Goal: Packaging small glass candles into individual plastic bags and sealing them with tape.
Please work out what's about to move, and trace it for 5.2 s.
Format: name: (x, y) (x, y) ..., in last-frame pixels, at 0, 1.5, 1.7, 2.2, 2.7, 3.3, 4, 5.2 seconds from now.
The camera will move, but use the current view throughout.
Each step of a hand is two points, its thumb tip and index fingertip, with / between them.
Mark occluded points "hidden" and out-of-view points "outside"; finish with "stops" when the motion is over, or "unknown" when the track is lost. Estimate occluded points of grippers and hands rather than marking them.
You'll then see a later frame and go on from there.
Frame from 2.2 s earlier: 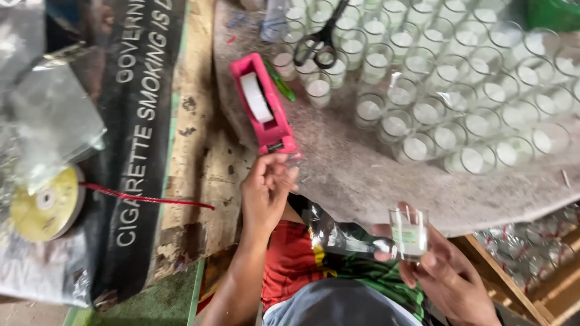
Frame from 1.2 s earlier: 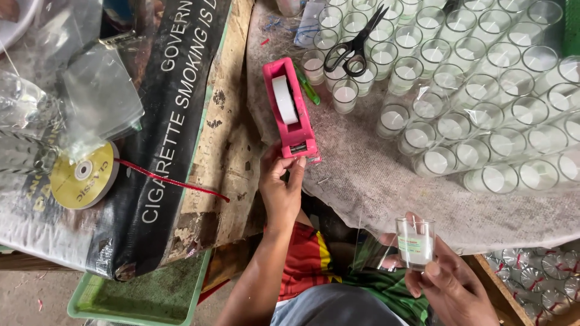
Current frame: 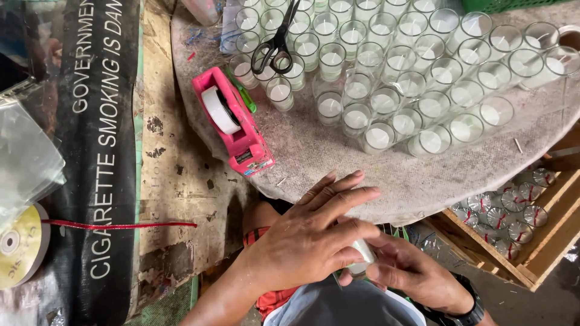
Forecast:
small glass candle: (359, 254) (358, 239) (372, 235) (377, 231) (379, 226) (372, 226) (363, 227) (350, 235)
clear plastic bag: (352, 258) (318, 220) (333, 204) (343, 182) (346, 186) (350, 190) (353, 188) (354, 202)
left hand: (359, 259)/(370, 234) (297, 228)/(304, 223) (270, 208)/(275, 209) (285, 203)/(300, 182) (293, 196)/(291, 197) (301, 183)/(297, 187) (312, 192)/(299, 172) (331, 211)/(322, 195)
right hand: (365, 267)/(340, 246) (379, 268)/(342, 213) (394, 253)/(350, 211) (400, 222)/(372, 223) (408, 214)/(360, 212) (396, 223)/(355, 207) (386, 221)/(345, 214) (369, 230)/(342, 212)

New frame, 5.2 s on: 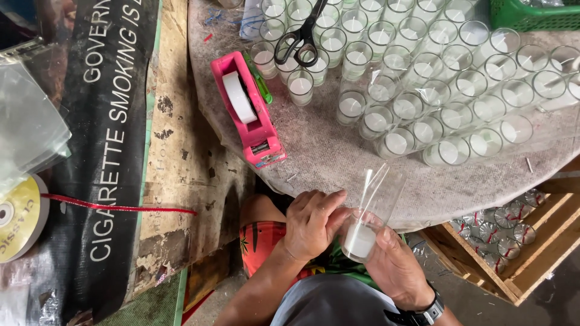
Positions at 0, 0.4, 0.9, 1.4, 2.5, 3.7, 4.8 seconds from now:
small glass candle: (362, 236) (362, 233) (373, 233) (365, 232) (371, 218) (371, 226) (374, 231)
clear plastic bag: (372, 204) (366, 198) (372, 199) (361, 194) (373, 186) (366, 190) (375, 195)
left hand: (349, 211)/(342, 194) (355, 214)/(352, 201) (350, 231)/(350, 222) (362, 230)/(344, 234) (253, 154)/(250, 162) (365, 235)/(343, 231) (364, 242)/(351, 233)
right hand: (383, 233)/(354, 212) (382, 221)/(361, 209) (375, 235)/(353, 211) (381, 230)/(365, 213) (372, 232)/(357, 202) (364, 241)/(363, 203) (384, 234)/(378, 202)

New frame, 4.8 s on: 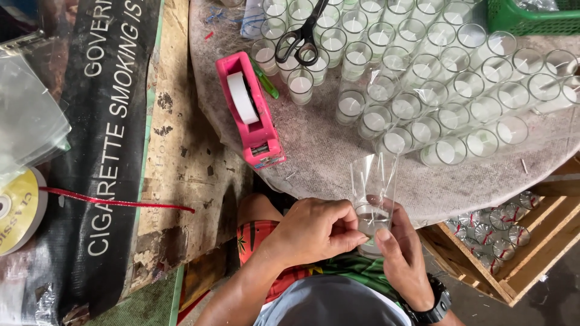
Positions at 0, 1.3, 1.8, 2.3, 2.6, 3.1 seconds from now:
small glass candle: (372, 227) (342, 211) (327, 186) (310, 139) (336, 67) (348, 76)
clear plastic bag: (373, 192) (331, 177) (315, 161) (309, 138) (338, 56) (353, 75)
left hand: (362, 237)/(349, 228) (327, 211)/(333, 190) (321, 190)/(324, 169) (329, 144)/(298, 116) (353, 81)/(329, 52) (354, 64)/(334, 47)
right hand: (382, 230)/(375, 199) (353, 210)/(342, 178) (337, 169)/(335, 142) (379, 178)/(366, 154) (381, 193)/(365, 171) (384, 197)/(368, 181)

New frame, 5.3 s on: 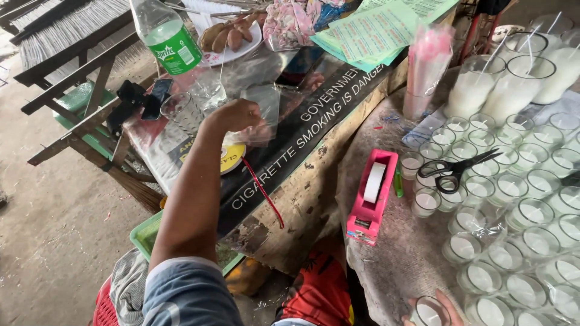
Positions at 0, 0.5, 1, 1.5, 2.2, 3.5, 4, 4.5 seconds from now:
small glass candle: (430, 313) (433, 319) outside outside outside outside outside outside
clear plastic bag: (256, 118) (326, 188) (449, 313) (434, 269) (406, 301) (418, 289) (409, 283) (424, 321)
left hand: (261, 123)/(256, 123) (326, 173)/(330, 169) (438, 297)/(433, 299) (411, 251)/(414, 245) (393, 282)/(404, 290) (391, 264)/(385, 271) (355, 237)/(354, 236) (362, 216)/(356, 217)
right hand: outside/(435, 293) (433, 321)/(444, 292) outside/(440, 309) outside/(446, 300) outside/(428, 319) outside/(458, 306) outside/(454, 311) outside/(435, 317)

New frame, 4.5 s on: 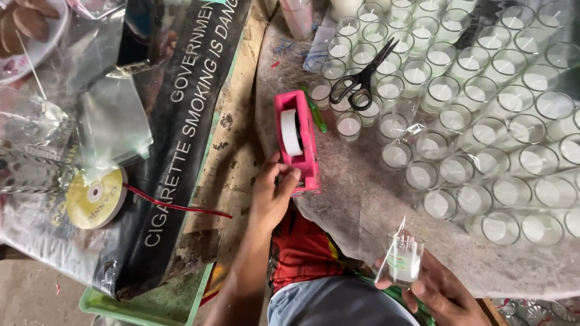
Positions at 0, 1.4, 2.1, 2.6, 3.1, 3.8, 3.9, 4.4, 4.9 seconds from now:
small glass candle: (405, 259) (398, 242) (390, 249) (388, 259) (399, 282) (405, 273) (404, 273) (400, 274) (399, 274)
clear plastic bag: (388, 249) (379, 249) (375, 250) (378, 248) (392, 287) (398, 282) stops
left hand: (295, 173)/(292, 175) (306, 202)/(308, 200) (290, 207)/(291, 205) (393, 277)/(379, 269) (403, 282)/(393, 276) (402, 296)/(396, 285) (403, 298)/(394, 291) (405, 286)/(391, 275) (401, 296)/(392, 285)
right hand: (416, 284)/(396, 236) (408, 268)/(396, 218) (398, 270)/(386, 223) (390, 284)/(372, 244) (402, 297)/(372, 268) (409, 302)/(378, 251) (408, 301)/(376, 262) (407, 304)/(378, 247) (407, 303)/(375, 273)

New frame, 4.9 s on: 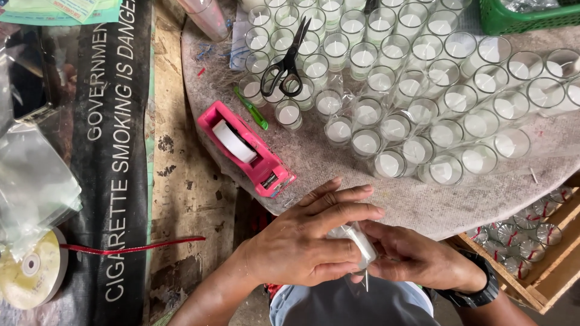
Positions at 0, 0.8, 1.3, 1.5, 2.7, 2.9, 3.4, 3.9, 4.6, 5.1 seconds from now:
small glass candle: (357, 245) (359, 249) (357, 249) (357, 247) (384, 247) (387, 234) (397, 231) (387, 227) (380, 224) (378, 228)
clear plastic bag: (356, 255) (360, 265) (362, 271) (362, 267) (365, 238) (371, 221) (370, 201) (360, 207) (369, 191) (369, 193)
left hand: (363, 266)/(353, 258) (362, 250)/(356, 237) (360, 250)/(360, 230) (363, 250)/(360, 239) (335, 254)/(352, 220) (334, 231)/(337, 230) (335, 209)/(335, 210) (318, 183)/(318, 188) (327, 180)/(321, 182) (333, 181)/(326, 175)
right hand: (367, 271)/(338, 251) (367, 271)/(333, 237) (361, 269)/(336, 249) (361, 267)/(345, 254) (400, 279)/(352, 212) (402, 246)/(366, 212) (413, 248)/(382, 208) (418, 224)/(368, 207) (403, 219)/(365, 202) (399, 225)/(369, 210)

